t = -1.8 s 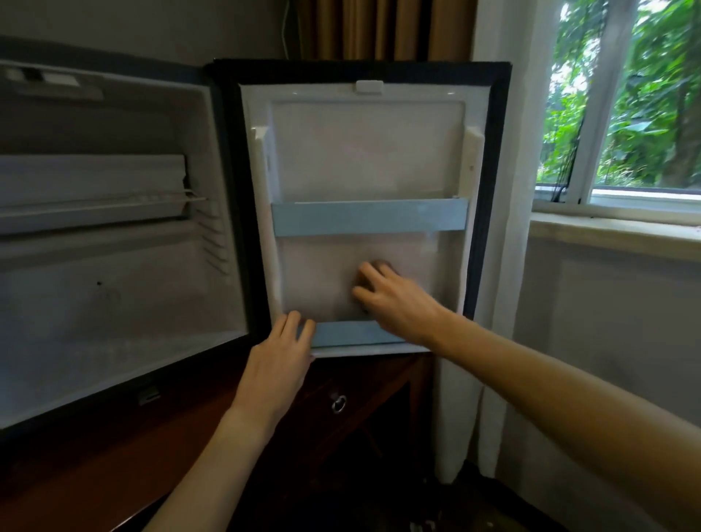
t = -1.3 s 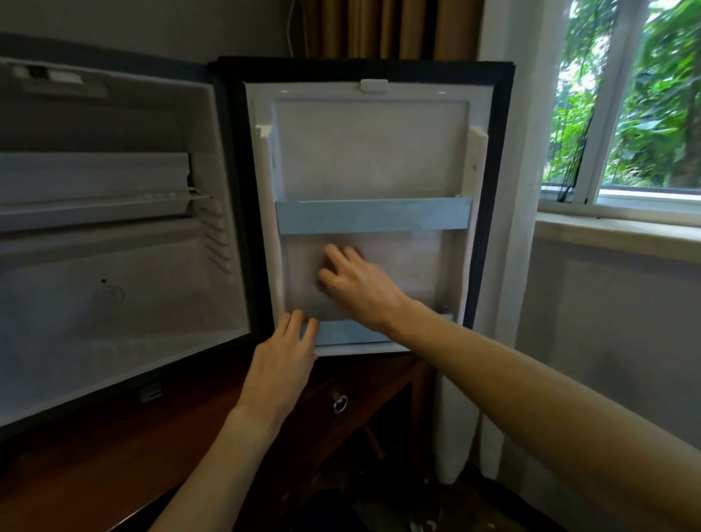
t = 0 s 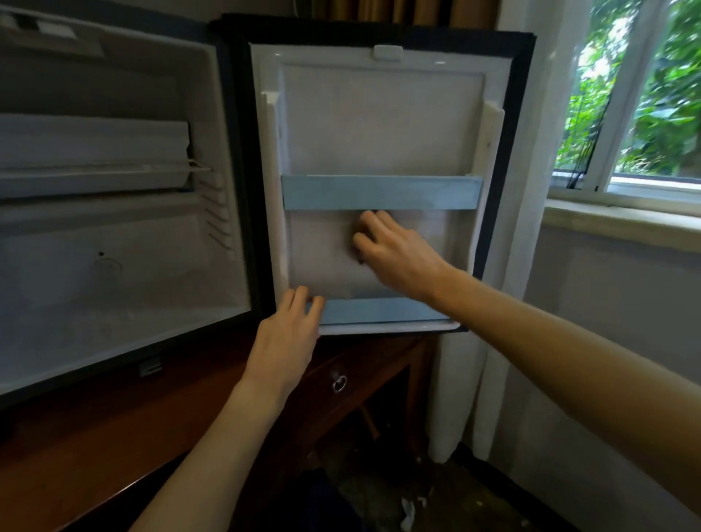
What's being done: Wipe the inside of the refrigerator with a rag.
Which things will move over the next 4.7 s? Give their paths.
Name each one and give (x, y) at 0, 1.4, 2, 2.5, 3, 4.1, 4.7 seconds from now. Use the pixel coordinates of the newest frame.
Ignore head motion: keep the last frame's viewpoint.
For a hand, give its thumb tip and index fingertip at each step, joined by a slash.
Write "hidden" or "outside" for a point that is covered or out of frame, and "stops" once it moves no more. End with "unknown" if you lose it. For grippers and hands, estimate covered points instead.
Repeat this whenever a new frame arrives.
small crumpled gray rag: (365, 239) (369, 272) (413, 272) (301, 265) (428, 274) (388, 256) (407, 239)
right hand: (369, 252)/(368, 245) (369, 290)/(371, 281) (417, 295)/(405, 276) (304, 278)/(301, 263) (431, 291)/(422, 270) (387, 272)/(386, 251) (416, 254)/(409, 237)

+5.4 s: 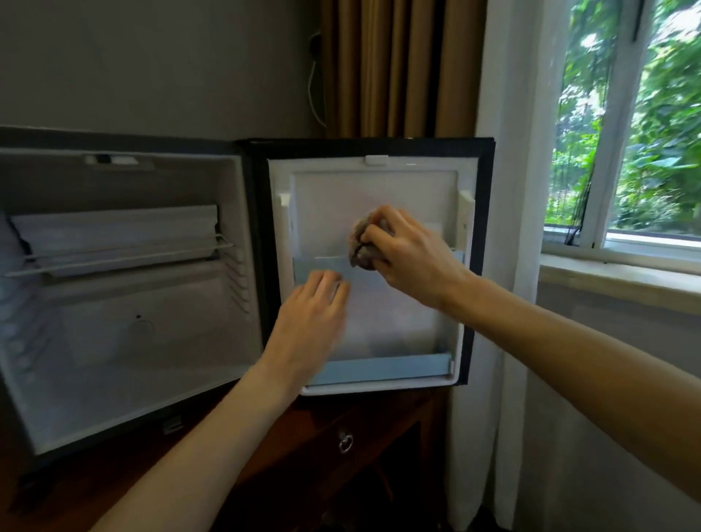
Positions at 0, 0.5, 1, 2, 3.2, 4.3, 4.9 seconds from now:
small crumpled gray rag: (366, 245) (321, 224) (396, 231) (397, 225) (306, 227) (340, 216) (338, 205)
left hand: (334, 314)/(338, 289) (326, 281)/(330, 256) (328, 281)/(333, 256) (322, 278)/(334, 244) (322, 284)/(327, 253) (319, 285)/(330, 252) (317, 287)/(330, 251)
right hand: (369, 257)/(367, 236) (321, 233)/(322, 224) (398, 241)/(397, 229) (408, 240)/(395, 215) (302, 239)/(299, 223) (341, 220)/(341, 207) (342, 208)/(340, 194)

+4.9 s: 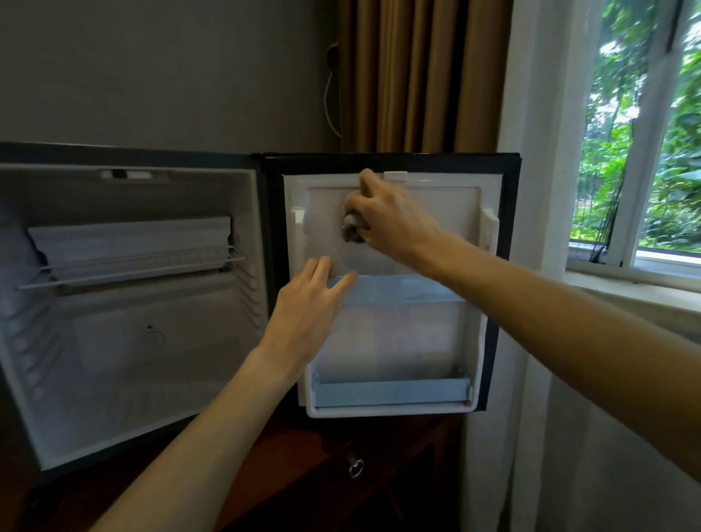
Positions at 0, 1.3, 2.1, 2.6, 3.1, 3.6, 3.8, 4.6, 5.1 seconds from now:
small crumpled gray rag: (355, 224) (341, 221) (313, 222) (441, 238) (321, 244) (429, 255) (359, 254) (411, 255) (339, 253)
right hand: (359, 227)/(358, 213) (344, 226)/(341, 209) (315, 234)/(309, 211) (440, 249)/(439, 227) (324, 264)/(315, 236) (427, 264)/(425, 249) (357, 258)/(361, 244) (414, 264)/(409, 251) (340, 267)/(340, 253)

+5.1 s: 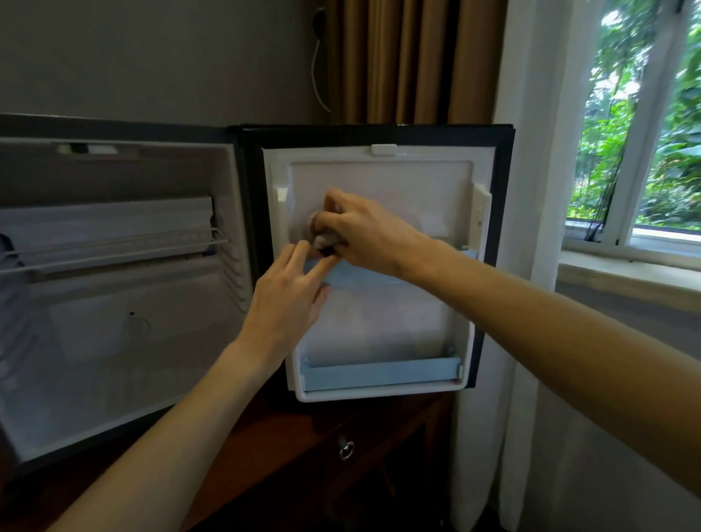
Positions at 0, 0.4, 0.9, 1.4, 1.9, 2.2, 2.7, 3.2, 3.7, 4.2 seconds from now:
small crumpled gray rag: (324, 234) (430, 233) (333, 236) (403, 232) (351, 236) (434, 232) (313, 227) (419, 233) (321, 236) (425, 236)
right hand: (325, 248)/(325, 234) (430, 249)/(420, 233) (331, 247)/(328, 236) (405, 241)/(401, 228) (350, 246)/(346, 238) (433, 237)/(431, 231) (310, 241)/(309, 226) (419, 239)/(417, 229) (313, 246)/(315, 233) (425, 243)/(423, 231)

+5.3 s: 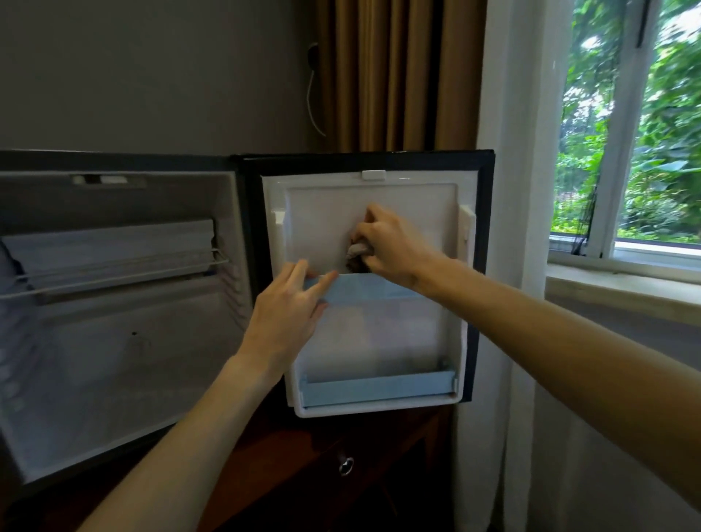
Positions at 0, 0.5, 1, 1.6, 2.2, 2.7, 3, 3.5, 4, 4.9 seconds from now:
small crumpled gray rag: (359, 251) (395, 244) (325, 240) (420, 234) (316, 229) (383, 221) (292, 223) (422, 228) (296, 233) (297, 236)
right hand: (361, 254)/(360, 244) (395, 242)/(394, 236) (324, 242)/(324, 222) (418, 238)/(420, 225) (317, 232)/(318, 217) (378, 227)/(381, 210) (290, 222)/(289, 203) (419, 234)/(423, 218) (292, 240)/(291, 215) (293, 247)/(292, 222)

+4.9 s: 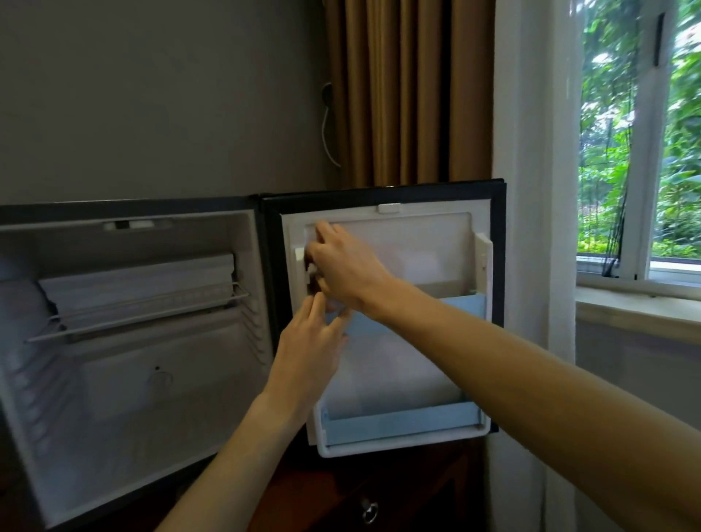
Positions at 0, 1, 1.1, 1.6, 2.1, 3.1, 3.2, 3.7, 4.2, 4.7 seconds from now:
small crumpled gray rag: (314, 271) (310, 269) (324, 271) (420, 259) (344, 259) (378, 254) (418, 252) (341, 254) (423, 258) (314, 269)
right hand: (310, 283)/(309, 257) (308, 273)/(306, 250) (323, 274)/(321, 254) (417, 264)/(419, 249) (346, 264)/(345, 251) (379, 259)/(378, 242) (417, 257)/(416, 239) (341, 258)/(340, 239) (423, 262)/(420, 245) (314, 285)/(308, 252)

